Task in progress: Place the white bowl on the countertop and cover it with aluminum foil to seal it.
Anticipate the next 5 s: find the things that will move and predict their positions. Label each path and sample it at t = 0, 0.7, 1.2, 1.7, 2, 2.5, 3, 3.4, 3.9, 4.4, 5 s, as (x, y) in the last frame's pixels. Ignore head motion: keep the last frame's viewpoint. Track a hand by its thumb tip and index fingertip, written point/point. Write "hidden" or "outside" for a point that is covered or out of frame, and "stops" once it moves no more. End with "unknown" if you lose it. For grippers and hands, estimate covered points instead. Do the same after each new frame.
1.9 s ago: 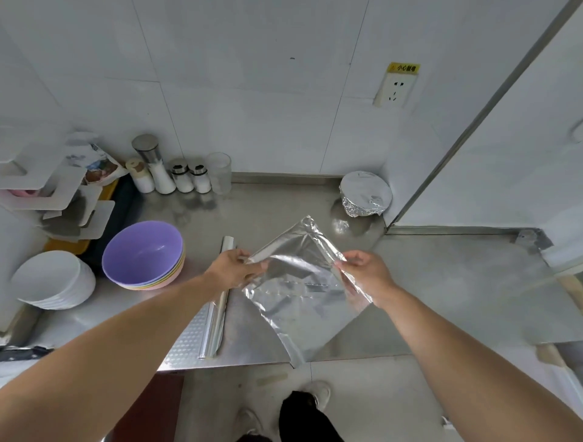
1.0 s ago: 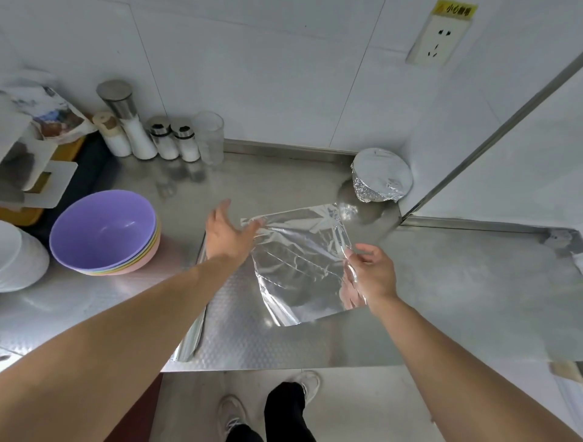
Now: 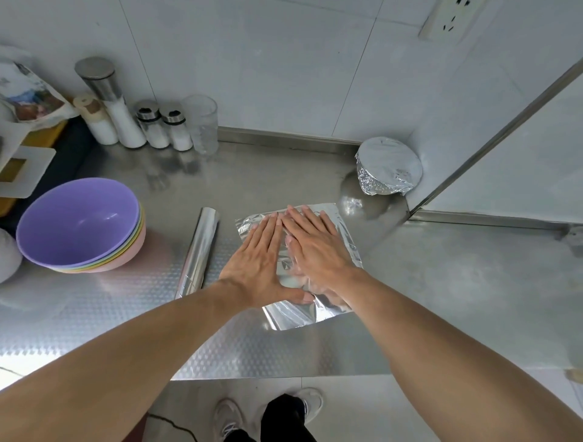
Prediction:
aluminum foil sheet: (296, 266) (296, 266) (308, 260) (299, 260) (295, 260) (292, 263) (297, 268) (296, 265) (300, 262) (298, 255) (295, 257)
left hand: (313, 295)/(279, 215) (305, 304)/(277, 218) (297, 304)/(272, 222) (294, 302)/(267, 224) (292, 310)/(270, 224) (310, 293)/(276, 216) (308, 304)/(278, 222) (310, 303)/(275, 224) (331, 301)/(269, 232) (341, 292)/(265, 238) (294, 244)/(259, 209)
right hand: (292, 235)/(285, 212) (316, 233)/(325, 209) (275, 249)/(276, 220) (290, 248)/(298, 218) (295, 255)/(308, 223) (294, 220)/(288, 202) (308, 217)/(301, 217) (322, 218)/(317, 227) (329, 225)/(322, 229) (343, 236)/(334, 237) (338, 240)/(336, 227)

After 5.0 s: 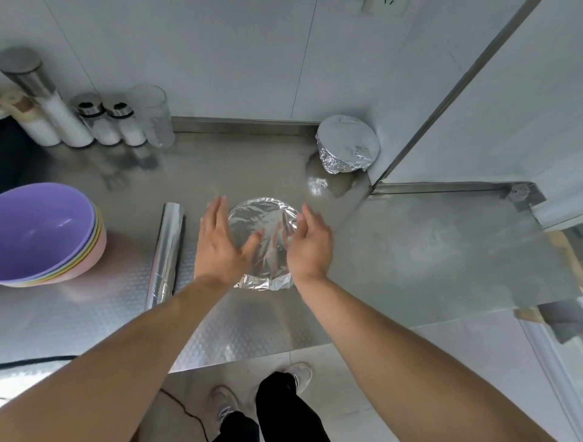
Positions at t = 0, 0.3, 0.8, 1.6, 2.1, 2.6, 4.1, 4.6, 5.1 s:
aluminum foil sheet: (264, 242) (258, 243) (255, 269) (259, 269) (259, 266) (258, 242) (263, 243) (257, 244) (263, 249)
white bowl: (264, 243) (258, 245) (255, 265) (259, 267) (259, 265) (258, 244) (264, 242) (258, 243) (264, 249)
left hand: (261, 229)/(223, 198) (255, 243)/(225, 225) (255, 297)/(223, 216) (259, 310)/(221, 221) (265, 308)/(218, 224) (292, 278)/(214, 245) (253, 215)/(233, 195) (225, 221)/(222, 211) (173, 219)/(184, 218)
right hand: (303, 221)/(301, 209) (292, 216)/(289, 210) (243, 213)/(242, 215) (266, 218)/(263, 218) (285, 222)/(276, 229) (294, 217)/(285, 224) (305, 225)/(306, 218) (300, 222)/(286, 224) (324, 258)/(325, 251)

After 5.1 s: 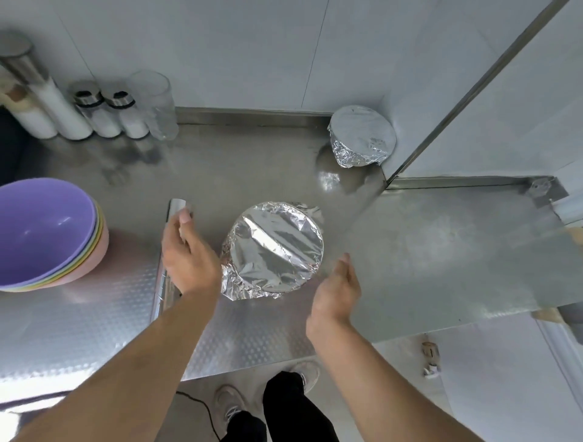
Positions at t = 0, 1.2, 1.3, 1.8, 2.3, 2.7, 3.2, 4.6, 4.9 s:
aluminum foil sheet: (275, 248) (278, 234) (279, 239) (275, 238) (280, 228) (281, 240) (276, 236) (273, 227) (273, 231)
white bowl: (276, 248) (278, 234) (279, 239) (275, 240) (280, 229) (281, 241) (277, 236) (274, 229) (274, 232)
left hand: (180, 217)/(191, 215) (216, 204)/(240, 203) (196, 200)/(213, 197) (231, 239)/(222, 228) (228, 203)/(250, 196) (195, 210)/(213, 206) (227, 228)/(249, 219) (225, 243)/(225, 232) (232, 256)/(239, 242)
right hand: (341, 258)/(341, 249) (322, 219)/(309, 220) (321, 239)/(307, 237) (294, 197)/(283, 193) (319, 211)/(305, 208) (342, 226)/(342, 222) (315, 210)/(302, 204) (301, 194)/(296, 214) (306, 196)/(295, 210)

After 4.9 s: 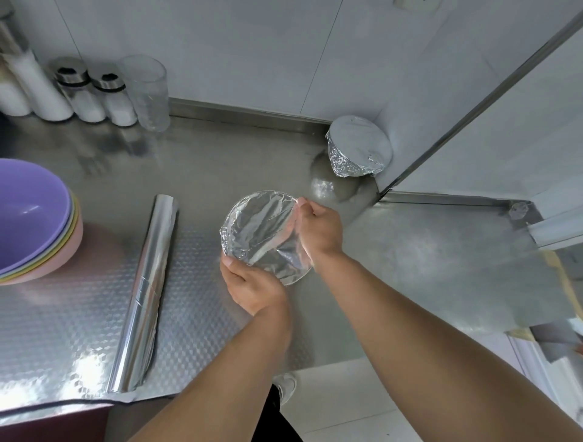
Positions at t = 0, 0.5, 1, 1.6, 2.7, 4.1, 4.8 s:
aluminum foil sheet: (267, 236) (272, 236) (279, 246) (278, 252) (277, 255) (279, 249) (278, 241)
white bowl: (267, 238) (272, 237) (279, 247) (278, 253) (277, 256) (279, 251) (278, 243)
left hand: (222, 260)/(230, 246) (257, 281)/(263, 271) (236, 223)/(244, 225) (225, 250)/(249, 254) (272, 301)/(271, 300) (314, 290)/(231, 254) (304, 285)/(220, 253)
right hand: (303, 202)/(292, 216) (291, 194)/(290, 206) (285, 194)/(283, 199) (293, 202)/(302, 229) (307, 217)/(299, 225) (322, 226)/(314, 237) (325, 224)/(310, 235)

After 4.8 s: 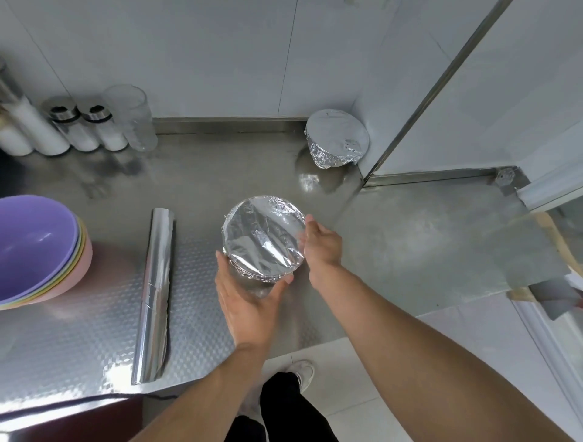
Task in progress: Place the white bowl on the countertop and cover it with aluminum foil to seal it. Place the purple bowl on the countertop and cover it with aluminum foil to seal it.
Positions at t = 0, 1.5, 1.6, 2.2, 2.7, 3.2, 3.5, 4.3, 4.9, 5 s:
aluminum foil sheet: (265, 237) (276, 145) stops
white bowl: (265, 239) (276, 151) stops
purple bowl: (29, 248) (29, 248) (29, 248) (4, 251) outside (240, 257) (256, 260) (275, 404) stops
aluminum foil roll: (154, 294) (154, 294) (154, 294) (154, 294) (154, 294) (145, 304) (156, 294) (202, 210) (270, 284) (277, 297)
left hand: (291, 272)/(214, 253) (205, 209)/(183, 198) (200, 209)/(176, 197) outside outside (155, 295)/(131, 284) (167, 324)/(138, 310) (230, 278)/(225, 243) (249, 244)/(273, 271) (258, 251)/(276, 268)
right hand: (308, 216)/(296, 227) (291, 164)/(288, 168) (292, 162)/(287, 168) (140, 268)/(140, 262) (103, 246)/(119, 232) (278, 287)/(262, 281) (282, 281)/(277, 288) (181, 208)/(210, 217) (268, 291)/(284, 270) (272, 300)/(297, 286)

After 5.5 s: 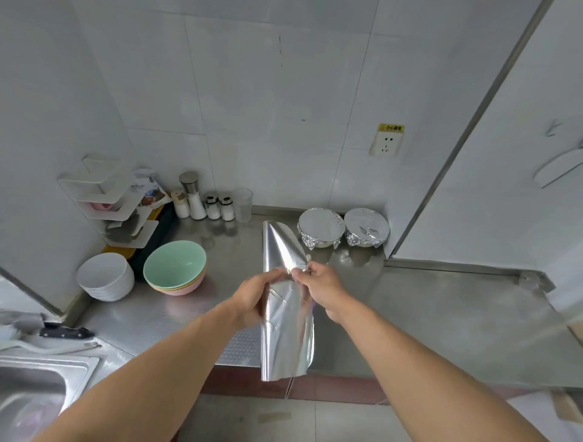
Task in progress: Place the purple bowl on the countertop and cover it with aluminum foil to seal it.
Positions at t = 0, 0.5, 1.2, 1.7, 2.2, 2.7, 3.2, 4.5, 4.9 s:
aluminum foil roll: (275, 301) (244, 291) (236, 296) (235, 293) (241, 287) (248, 279) (231, 279) (249, 296) (226, 295)
left hand: (289, 269)/(294, 280) (242, 251)/(263, 268) (246, 259)/(262, 272) (246, 252)/(261, 267) (253, 256)/(256, 266) (274, 263)/(266, 250) (252, 206)/(262, 217) (266, 204)/(279, 224) (246, 200)/(253, 222)
right hand: (294, 270)/(300, 279) (287, 258)/(285, 264) (326, 256)/(325, 269) (347, 257)/(350, 274) (365, 263)/(369, 284) (275, 223)/(287, 199) (254, 224)/(257, 204) (268, 226)/(280, 223) (327, 257)/(332, 252)

